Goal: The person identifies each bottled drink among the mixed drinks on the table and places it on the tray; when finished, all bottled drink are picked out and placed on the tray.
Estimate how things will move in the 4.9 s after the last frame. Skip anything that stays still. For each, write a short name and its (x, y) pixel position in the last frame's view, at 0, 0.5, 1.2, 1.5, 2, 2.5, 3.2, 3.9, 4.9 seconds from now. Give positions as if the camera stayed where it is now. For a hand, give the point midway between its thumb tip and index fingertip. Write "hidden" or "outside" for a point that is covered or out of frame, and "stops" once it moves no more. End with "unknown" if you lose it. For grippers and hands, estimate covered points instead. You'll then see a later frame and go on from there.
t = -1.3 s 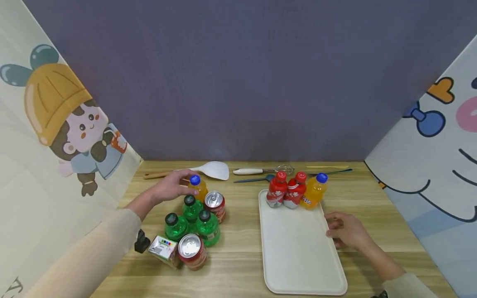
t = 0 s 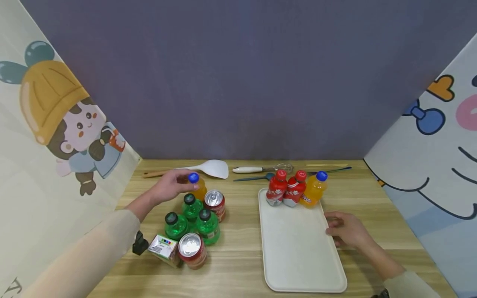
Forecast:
orange soda bottle with blue cap: (198, 187) (195, 182) (193, 167) (199, 160) (226, 155) (266, 165) (307, 193) (316, 206) (321, 215)
left hand: (200, 184) (195, 173) (194, 154) (199, 145) (229, 139) (275, 150) (323, 181) (332, 195) (336, 206)

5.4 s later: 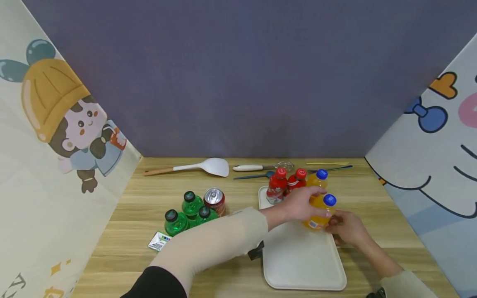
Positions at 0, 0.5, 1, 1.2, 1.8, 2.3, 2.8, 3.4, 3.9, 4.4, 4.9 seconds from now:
left hand: (333, 204) (321, 206) (288, 197) (271, 193) (226, 187) (193, 189) (177, 207) (178, 220) stops

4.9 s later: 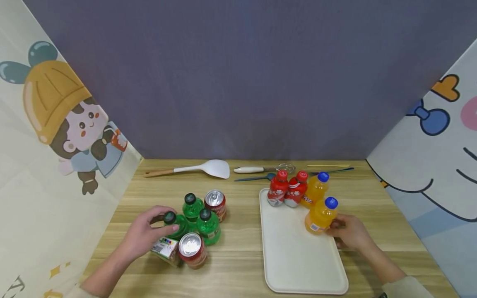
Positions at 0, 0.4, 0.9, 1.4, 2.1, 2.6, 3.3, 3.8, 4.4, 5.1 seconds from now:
green soda bottle with black cap: (176, 225) (173, 223) (165, 213) (160, 198) (198, 176) (239, 174) (279, 192) (291, 209) (298, 216) (298, 216)
left hand: (177, 222) (172, 218) (158, 202) (152, 186) (195, 162) (243, 160) (290, 182) (303, 201) (312, 210) (311, 212)

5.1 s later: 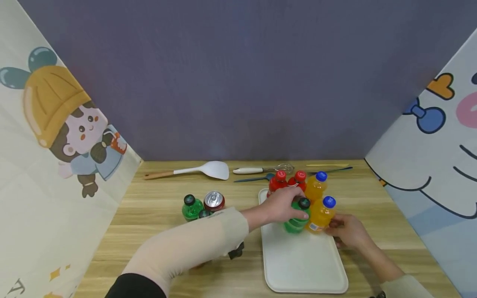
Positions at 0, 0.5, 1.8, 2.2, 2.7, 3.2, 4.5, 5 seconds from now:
left hand: (310, 211) (310, 210) (249, 182) (220, 184) (201, 194) (197, 204) (194, 205) (185, 196)

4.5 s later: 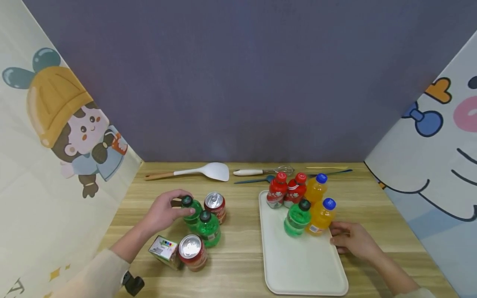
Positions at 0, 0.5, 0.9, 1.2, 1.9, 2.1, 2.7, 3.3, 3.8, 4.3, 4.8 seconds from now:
green soda bottle with black cap: (192, 212) (186, 208) (185, 198) (189, 190) (225, 180) (238, 182) (263, 197) (274, 208) (276, 213) stops
left hand: (194, 206) (186, 197) (183, 187) (187, 178) (228, 168) (241, 171) (271, 188) (285, 201) (285, 208) stops

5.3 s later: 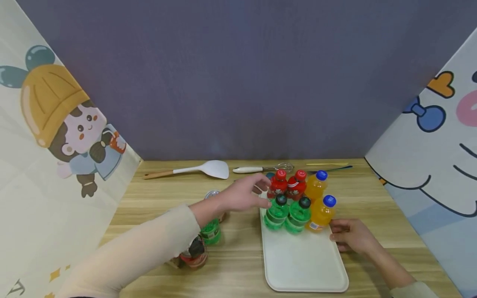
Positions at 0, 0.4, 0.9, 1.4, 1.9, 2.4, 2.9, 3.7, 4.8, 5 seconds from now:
green soda bottle with black cap: (211, 233) (211, 233) (211, 233) (211, 233) (210, 228) (210, 228) (209, 231) (213, 226) (282, 240) (287, 241)
left hand: (273, 196) (249, 188) (220, 195) (213, 210) (211, 218) (212, 221) (213, 220) (220, 212) (292, 232) (298, 233)

